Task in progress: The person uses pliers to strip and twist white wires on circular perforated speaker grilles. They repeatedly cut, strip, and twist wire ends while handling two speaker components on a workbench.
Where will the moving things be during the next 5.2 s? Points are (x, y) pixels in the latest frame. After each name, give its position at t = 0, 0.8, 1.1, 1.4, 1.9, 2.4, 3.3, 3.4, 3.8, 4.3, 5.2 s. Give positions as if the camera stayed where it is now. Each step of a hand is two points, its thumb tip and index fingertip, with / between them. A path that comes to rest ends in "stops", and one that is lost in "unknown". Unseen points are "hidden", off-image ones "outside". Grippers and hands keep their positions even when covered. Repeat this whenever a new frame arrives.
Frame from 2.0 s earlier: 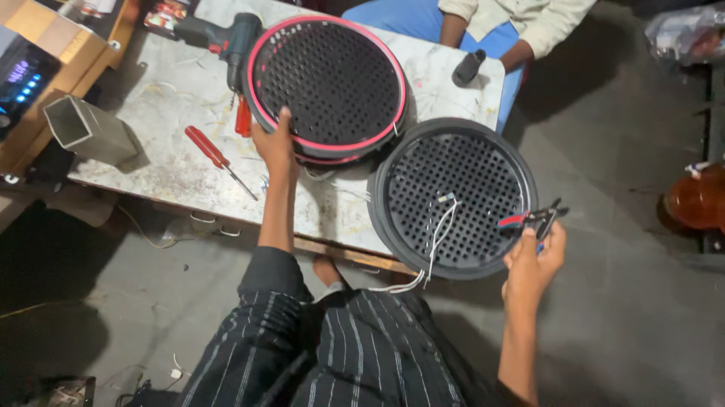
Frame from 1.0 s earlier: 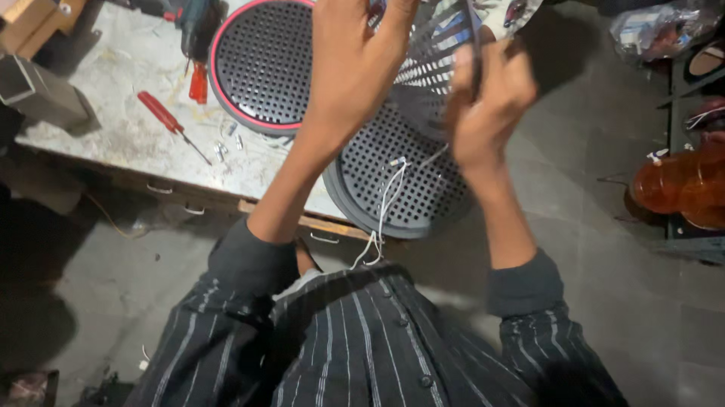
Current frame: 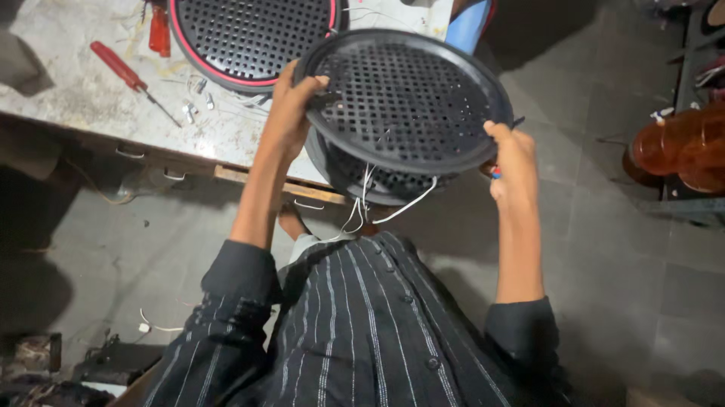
round black perforated speaker grille with pink rim and white lead: (404, 99) (438, 86) (453, 63) (454, 56) (455, 50) (452, 48) (455, 91) (473, 129) (428, 174) (415, 157) (395, 165)
wire stripper pliers with red and blue handles: (498, 153) (515, 131) (502, 130) (473, 112) (484, 88) (570, 56) (552, 127) (539, 147) (523, 198) (471, 223) (528, 274)
left hand: (320, 81)/(318, 61) (383, 98)/(366, 45) (452, 65)/(493, 22) (446, 46)/outside (444, 33)/outside (445, 35)/outside (454, 113)/(458, 83) (443, 176)/(462, 127) (428, 157)/(426, 153) (410, 125)/(406, 109) (398, 144)/(402, 142)
right hand: (491, 126)/(492, 137) (540, 80)/(519, 106) (520, 98)/(492, 87) (432, 94)/(423, 87) (436, 69)/(440, 69) (524, 24)/(527, 28) (588, 80)/(544, 92) (569, 108)/(524, 127) (499, 207)/(490, 192) (446, 222)/(445, 207) (521, 299)/(540, 267)

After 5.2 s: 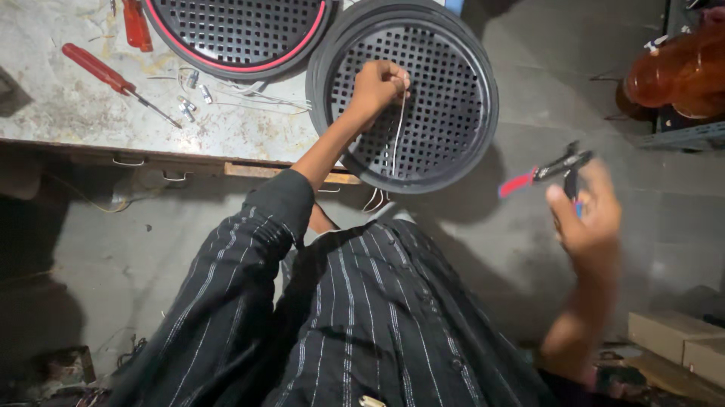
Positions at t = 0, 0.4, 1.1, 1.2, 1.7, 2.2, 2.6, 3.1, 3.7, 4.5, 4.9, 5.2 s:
wire stripper pliers with red and blue handles: (557, 175) (487, 220) (482, 104) (481, 102) (481, 157) (401, 194) (438, 214) (454, 98) (460, 79) (467, 86) (458, 96) (464, 93)
left hand: (402, 84)/(405, 82) (400, 104)/(399, 103) (401, 106)/(398, 107) (403, 117)/(397, 112) (420, 128)/(423, 128) (395, 168)/(396, 168) (394, 173)/(394, 172) (421, 106)/(421, 112) (431, 97)/(424, 101) (440, 100)/(437, 108) (436, 101)/(428, 104) (425, 95)/(424, 106)
right hand: (555, 200)/(567, 167) (496, 221)/(469, 218) (481, 117)/(478, 114) (477, 117)/(474, 114) (471, 162)/(473, 153) (391, 195)/(399, 189) (435, 204)/(431, 208) (431, 108)/(444, 89) (442, 96)/(451, 73) (452, 99)/(458, 74) (449, 102)/(455, 80) (447, 102)/(458, 81)

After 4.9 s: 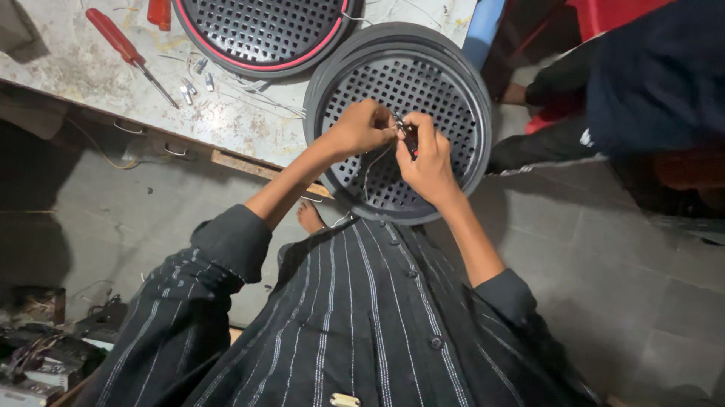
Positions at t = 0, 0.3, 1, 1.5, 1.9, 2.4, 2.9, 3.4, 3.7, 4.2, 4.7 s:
wire stripper pliers with red and blue handles: (409, 137) (417, 135) (399, 156) (399, 162) (397, 181) (371, 198) (446, 265) (412, 183) (414, 184) (411, 182) (417, 199)
left hand: (395, 135)/(390, 136) (390, 127)/(389, 136) (378, 135)/(379, 139) (385, 140)/(382, 144) (389, 158)/(386, 157) (368, 174)/(367, 173) (363, 157)/(365, 163) (388, 161)/(389, 164) (393, 170)/(396, 169) (392, 170)/(392, 171) (404, 175)/(402, 176)
right hand: (401, 141)/(407, 122) (400, 139)/(413, 122) (389, 161)/(395, 168) (392, 168)/(401, 174) (389, 183)/(399, 191) (365, 195)/(371, 207) (453, 249)/(447, 250) (407, 184)/(413, 173) (406, 184)/(414, 176) (406, 187)/(418, 184) (407, 196)/(415, 202)

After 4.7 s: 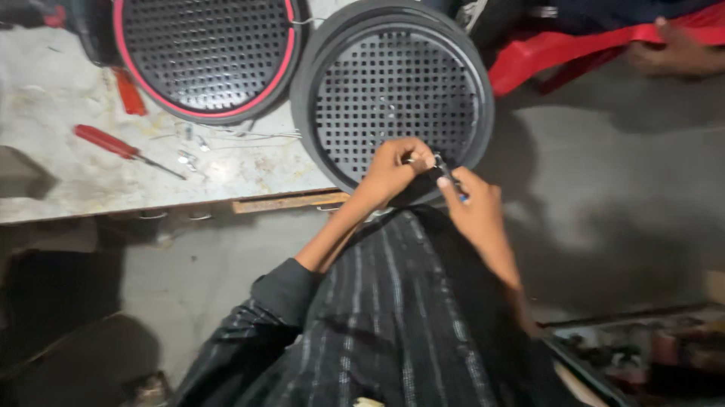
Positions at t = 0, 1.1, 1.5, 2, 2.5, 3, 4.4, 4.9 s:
wire stripper pliers with red and blue handles: (451, 180) (509, 112) (504, 104) (406, 83) (453, 123) (454, 117) (414, 148) (412, 132)
short piece of white twin wire: hidden (250, 135) (231, 134) (364, 139) (408, 169) (404, 170) (391, 140) (380, 172)
left hand: (429, 162)/(427, 165) (256, 150)/(253, 138) (244, 156)/(238, 146) (358, 160)/(353, 159) (400, 119)/(409, 128) (401, 120)/(404, 122) (399, 144)/(388, 139) (365, 143)/(377, 152)
right hand: (440, 181)/(450, 183) (500, 107)/(494, 104) (487, 102)/(486, 97) (367, 105)/(380, 81) (407, 125)/(446, 96) (411, 130)/(443, 91) (401, 150)/(409, 129) (393, 142)/(403, 121)

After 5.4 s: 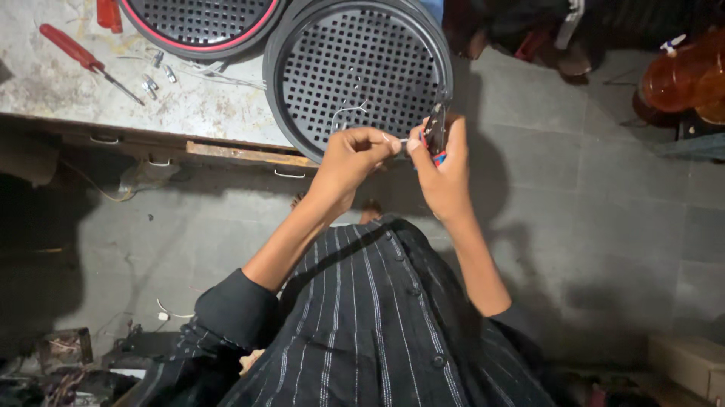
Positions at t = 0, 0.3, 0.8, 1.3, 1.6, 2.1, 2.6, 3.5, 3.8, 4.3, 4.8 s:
wire stripper pliers with red and blue handles: (437, 135) (429, 179) (393, 189) (359, 192) (440, 213) (382, 183) (404, 189) (163, 108) (110, 105) (29, 109) (29, 109)
short piece of white twin wire: (399, 142) (402, 144) (391, 164) (376, 165) (375, 161) (384, 170) (391, 171) (153, 175) (157, 166) (214, 148) (287, 167)
left hand: (394, 147)/(397, 150) (405, 146)/(407, 147) (389, 166)/(390, 166) (380, 170)/(383, 170) (377, 170)/(376, 172) (385, 173)/(389, 168) (387, 172)/(394, 168) (148, 178)/(160, 178) (144, 168)/(150, 159) (213, 152)/(212, 142) (287, 125)/(294, 128)
right hand: (412, 140)/(426, 129) (404, 185)/(415, 186) (384, 196)/(395, 204) (375, 199)/(375, 210) (448, 213)/(447, 208) (398, 197)/(408, 178) (406, 195)/(419, 196) (296, 121)/(294, 99) (196, 127)/(189, 94) (224, 165)/(224, 142) (343, 136)/(345, 126)

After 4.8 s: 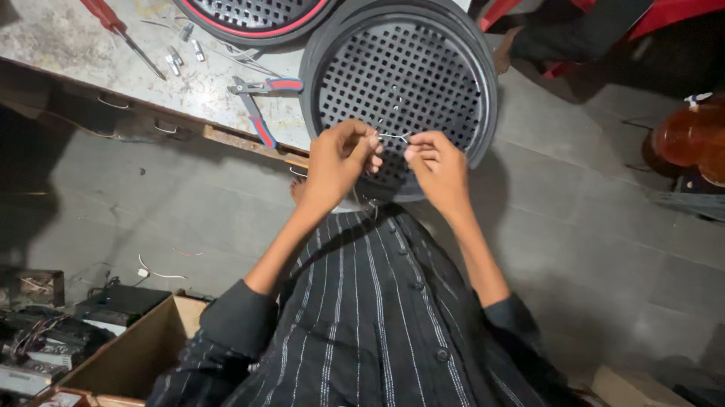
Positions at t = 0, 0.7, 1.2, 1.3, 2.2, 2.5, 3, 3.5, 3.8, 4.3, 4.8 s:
short piece of white twin wire: (362, 175) (333, 182) (339, 185) (339, 183) (348, 183) (347, 184) (343, 183) (352, 180) (341, 185) stops
left hand: (370, 137)/(374, 139) (375, 143)/(376, 151) (379, 146)/(384, 150) (381, 151)/(388, 151) (386, 140)/(384, 153) (385, 140)/(385, 150) (388, 144)/(387, 151) (386, 147)/(388, 141) (387, 142)/(388, 141) (394, 147)/(396, 143) (397, 149)/(399, 145)
right hand: (411, 151)/(414, 142) (390, 142)/(390, 138) (396, 150)/(394, 145) (397, 151)/(396, 145) (399, 151)/(396, 143) (398, 153)/(395, 145) (397, 155)/(395, 148) (402, 150)/(396, 151) (405, 155)/(411, 147) (397, 153)/(399, 149) (409, 154)/(414, 151)

